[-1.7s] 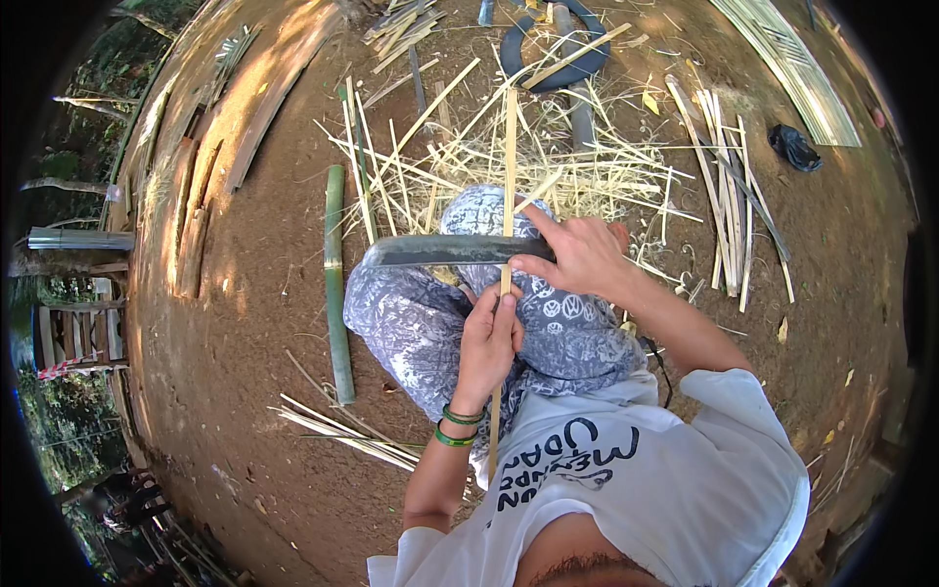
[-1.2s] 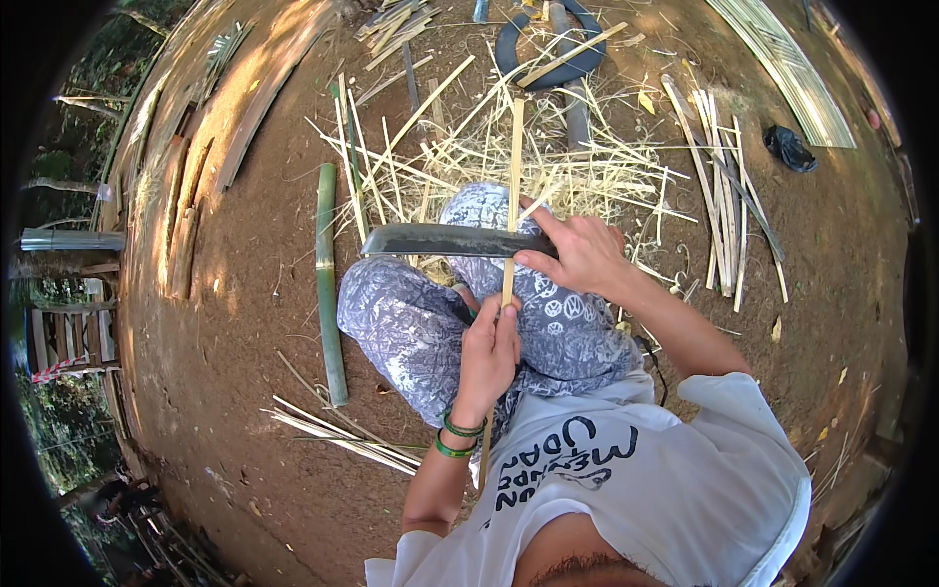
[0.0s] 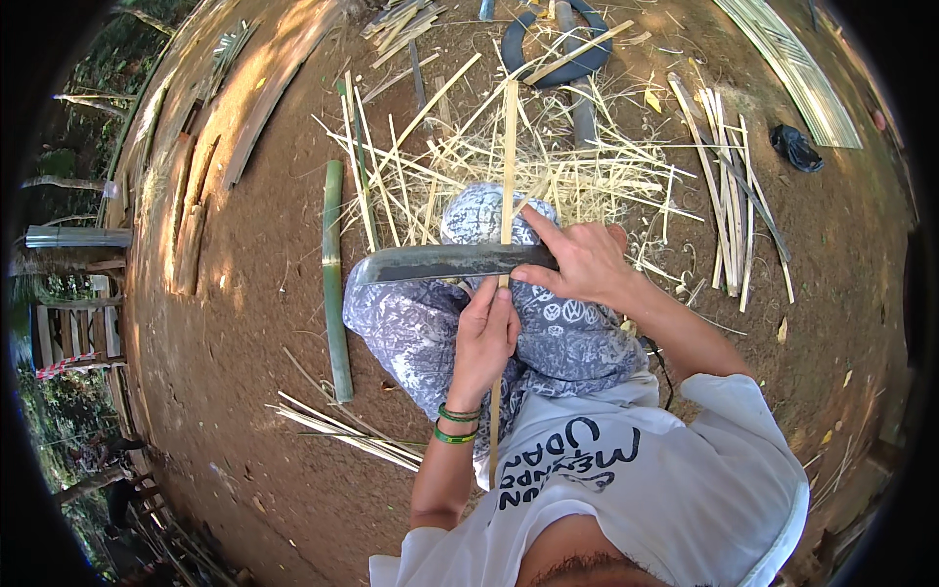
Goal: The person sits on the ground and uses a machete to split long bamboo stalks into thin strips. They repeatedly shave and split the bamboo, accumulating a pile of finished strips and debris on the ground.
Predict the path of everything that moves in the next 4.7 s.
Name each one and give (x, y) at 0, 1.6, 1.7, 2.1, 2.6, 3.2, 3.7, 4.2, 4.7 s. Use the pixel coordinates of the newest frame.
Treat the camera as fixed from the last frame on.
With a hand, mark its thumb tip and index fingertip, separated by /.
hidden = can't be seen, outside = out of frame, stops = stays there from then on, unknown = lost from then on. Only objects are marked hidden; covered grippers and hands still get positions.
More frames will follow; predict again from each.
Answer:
machete with reddish handle: (491, 260) (522, 221) (519, 234) (497, 288) (493, 251) (493, 244) (498, 255) (603, 141) (495, 261)
long thin bamboo strip: (503, 279) (502, 267) (504, 266) (507, 259) (503, 266) (500, 270) (502, 284) (499, 291) (504, 276)
left hand: (505, 293)/(506, 263) (500, 288)/(507, 262) (502, 279)/(510, 258) (506, 266)/(502, 234) (502, 267)/(514, 259) (501, 275)/(514, 254) (502, 295)/(506, 265) (498, 309)/(496, 274) (504, 276)/(516, 266)
right hand: (516, 277)/(526, 208) (569, 256)/(571, 196) (560, 265)/(564, 202) (526, 307)/(532, 223) (527, 277)/(539, 204) (519, 267)/(537, 200) (521, 275)/(536, 205) (618, 205)/(612, 169) (528, 285)/(540, 213)

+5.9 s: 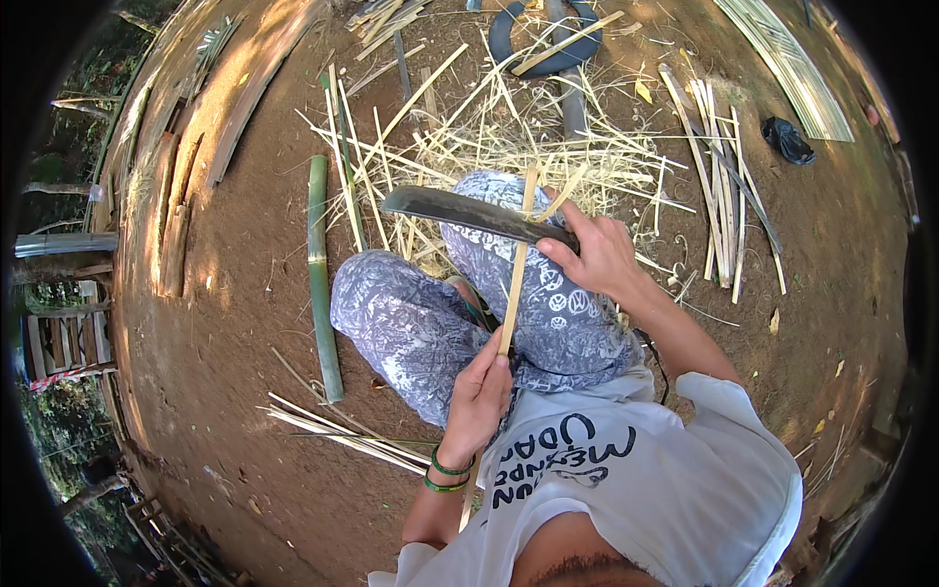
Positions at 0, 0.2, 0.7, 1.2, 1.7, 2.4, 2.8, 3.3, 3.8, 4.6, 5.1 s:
machete with reddish handle: (502, 222) (504, 237) (550, 189) (491, 279) (494, 272) (497, 265) (594, 110) (579, 26) outside outside outside
long thin bamboo strip: (505, 345) (502, 350) (493, 309) (500, 297) (500, 312) (501, 372) (480, 405) (403, 341) (283, 164) (367, 90) (386, 90)
left hand: (505, 365)/(504, 329) (500, 374)/(500, 339) (494, 333)/(488, 297) (504, 308)/(505, 279) (503, 329)/(498, 295) (502, 394)/(499, 360) (480, 429)/(478, 397) (412, 352)/(397, 313) (246, 276)/(245, 279) (283, 177)/(279, 191) (307, 177)/(300, 199)
right hand: (539, 250)/(552, 198) (542, 252)/(553, 196) (598, 218)/(599, 167) (516, 294)/(523, 208) (517, 291)/(526, 208) (530, 279)/(537, 213) (596, 159)/(591, 166) (531, 82)/(518, 76) outside outside outside

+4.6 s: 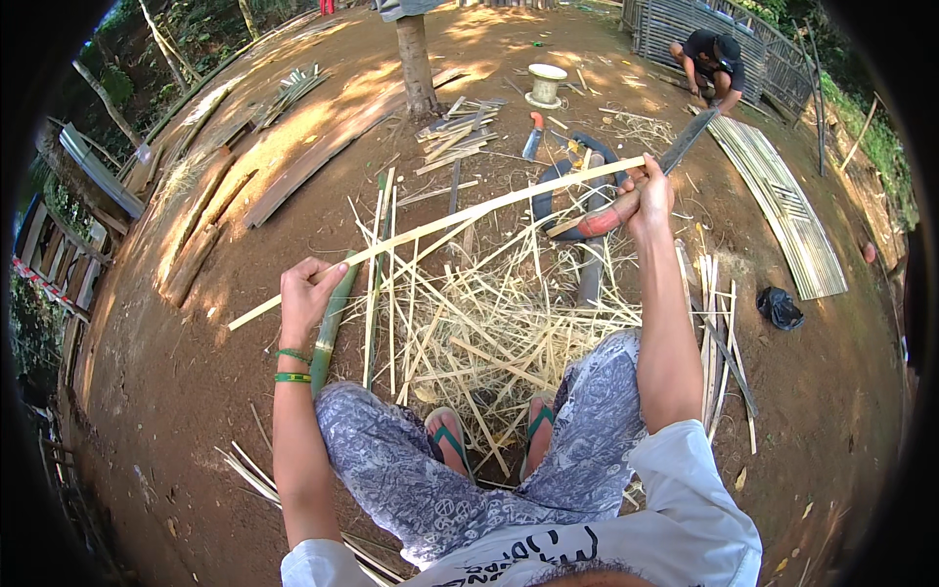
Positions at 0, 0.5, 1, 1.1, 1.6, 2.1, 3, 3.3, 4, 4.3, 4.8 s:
machete with reddish handle: (668, 161) (642, 161) (654, 178) (661, 182) (671, 200) (671, 201) (681, 213) (681, 215) (660, 200) (676, 205) (709, 180)
long thin bamboo strip: (440, 225) (456, 231) (439, 241) (438, 247) (490, 243) (507, 241) (492, 266) (490, 255) (470, 207) (497, 257) (424, 186)
left hand: (340, 267)/(330, 277) (360, 276)/(346, 292) (355, 285)/(347, 293) (364, 291)/(354, 288) (362, 307)/(361, 308) (363, 287)/(364, 302) (339, 320)/(329, 323) (325, 316)/(313, 324) (304, 301)/(289, 315) (320, 328)/(317, 341) (334, 352)/(337, 323)
right hand: (645, 153)/(634, 163) (634, 148)/(611, 165) (639, 158)/(630, 172) (645, 161)/(638, 176) (667, 170)/(662, 182) (668, 168)/(661, 182) (676, 176)/(675, 196) (677, 179)/(673, 196) (652, 166)/(642, 176) (668, 172)/(661, 192) (705, 168)/(684, 164)

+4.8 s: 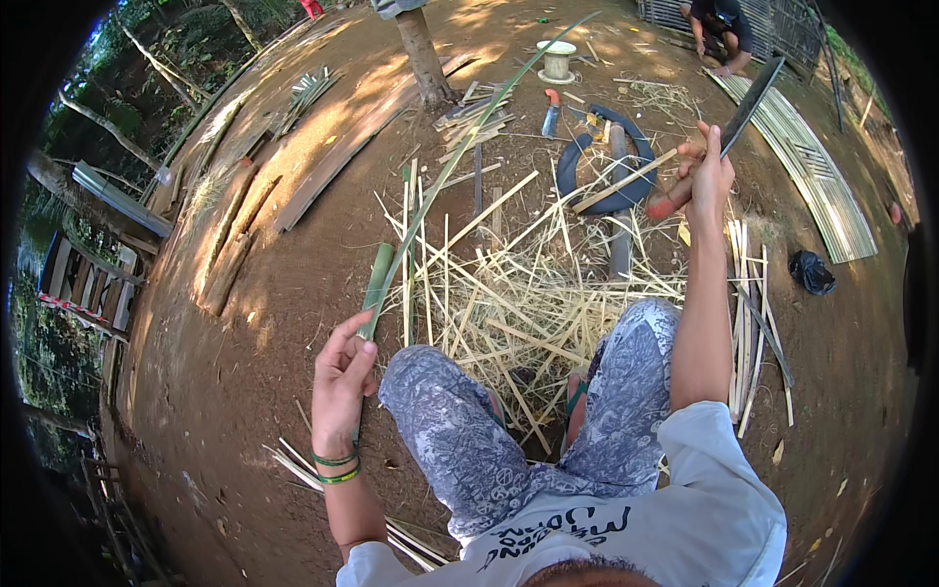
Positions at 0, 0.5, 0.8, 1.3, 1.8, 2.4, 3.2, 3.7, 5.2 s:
machete with reddish handle: (722, 144) (617, 301) (556, 393) (545, 393) (547, 378) (541, 386) (541, 393) (643, 310) (544, 362)
long thin bamboo strip: (440, 179) (560, 253) (576, 278) (577, 296) (570, 318) (557, 361) (545, 395) (555, 373) (564, 346)
left hand: (371, 343)/(372, 316) (541, 393)/(549, 360) (550, 402)/(562, 378) (550, 414)/(557, 388) (541, 435)/(544, 405) (509, 495)/(515, 465) (486, 547)/(492, 520) (503, 507)/(510, 479) (545, 408)/(558, 401)
right hand: (716, 132)/(696, 130) (634, 345)/(637, 313) (574, 413)/(591, 355) (567, 409)/(587, 348) (564, 403)/(585, 340) (563, 405)/(586, 341) (567, 407)/(590, 346) (654, 354)/(663, 308) (563, 389)/(585, 321)

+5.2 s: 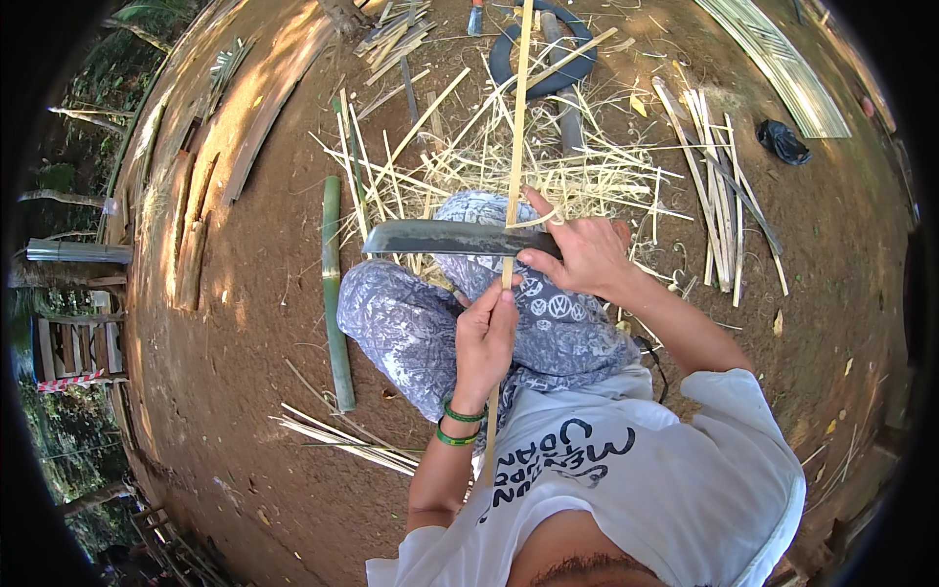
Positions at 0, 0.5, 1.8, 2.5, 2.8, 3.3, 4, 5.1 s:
machete with reddish handle: (493, 241) (506, 183) (496, 175) (479, 257) (481, 259) (478, 214) (468, 253) (498, 181)
long thin bamboo strip: (512, 220) (516, 218) (501, 247) (495, 222) (498, 222) (483, 240) (482, 244) (491, 262)
left hand: (506, 291)/(520, 281) (512, 290)/(525, 272) (490, 314)/(493, 287) (492, 284)/(502, 260) (491, 293)/(500, 264) (482, 279)/(479, 243) (477, 288)/(483, 257) (485, 304)/(487, 270)
right hand: (520, 266)/(529, 189) (531, 221)/(542, 160) (534, 210)/(537, 177) (501, 272)/(512, 198) (511, 271)/(516, 184) (512, 228)/(525, 173) (493, 259)/(510, 193) (519, 212)/(536, 174)

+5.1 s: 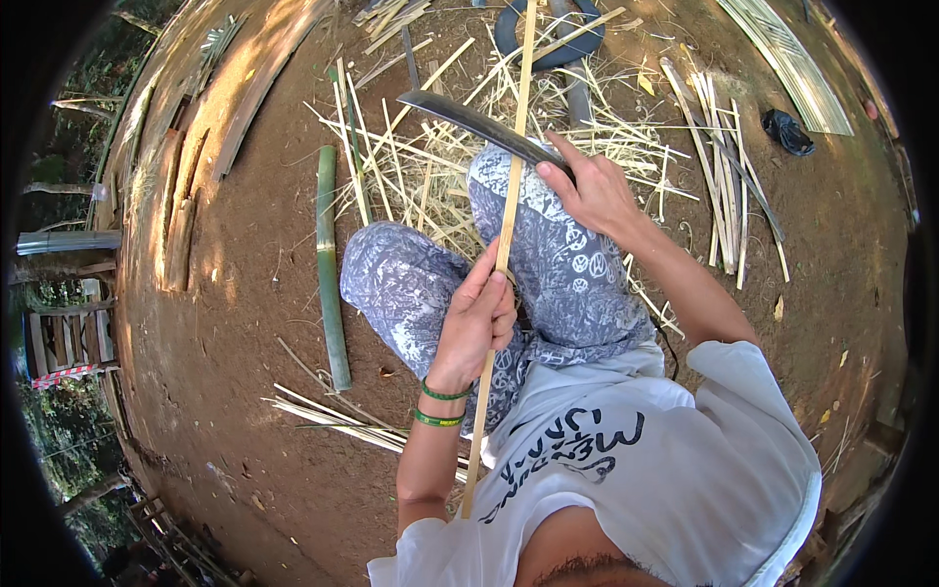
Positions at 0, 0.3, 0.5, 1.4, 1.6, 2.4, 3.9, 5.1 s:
machete with reddish handle: (514, 144) (501, 205) (505, 189) (503, 204) (503, 207) (508, 200) (529, 194) (524, 220)
long thin bamboo strip: (508, 227) (509, 218) (510, 219) (514, 226) (509, 231) (522, 221) (507, 272) (528, 237)
left hand: (503, 272)/(502, 236) (511, 222)/(521, 211) (511, 227)/(518, 204) (516, 235)/(528, 220) (510, 253)/(514, 224) (521, 240)/(520, 209) (492, 361)/(488, 321) (527, 250)/(538, 231)
right hand: (537, 176)/(553, 139) (523, 220)/(535, 153) (526, 210)/(542, 147) (526, 225)/(546, 153) (525, 215)/(547, 156) (531, 213)/(553, 155) (550, 213)/(574, 152) (545, 236)/(569, 161)

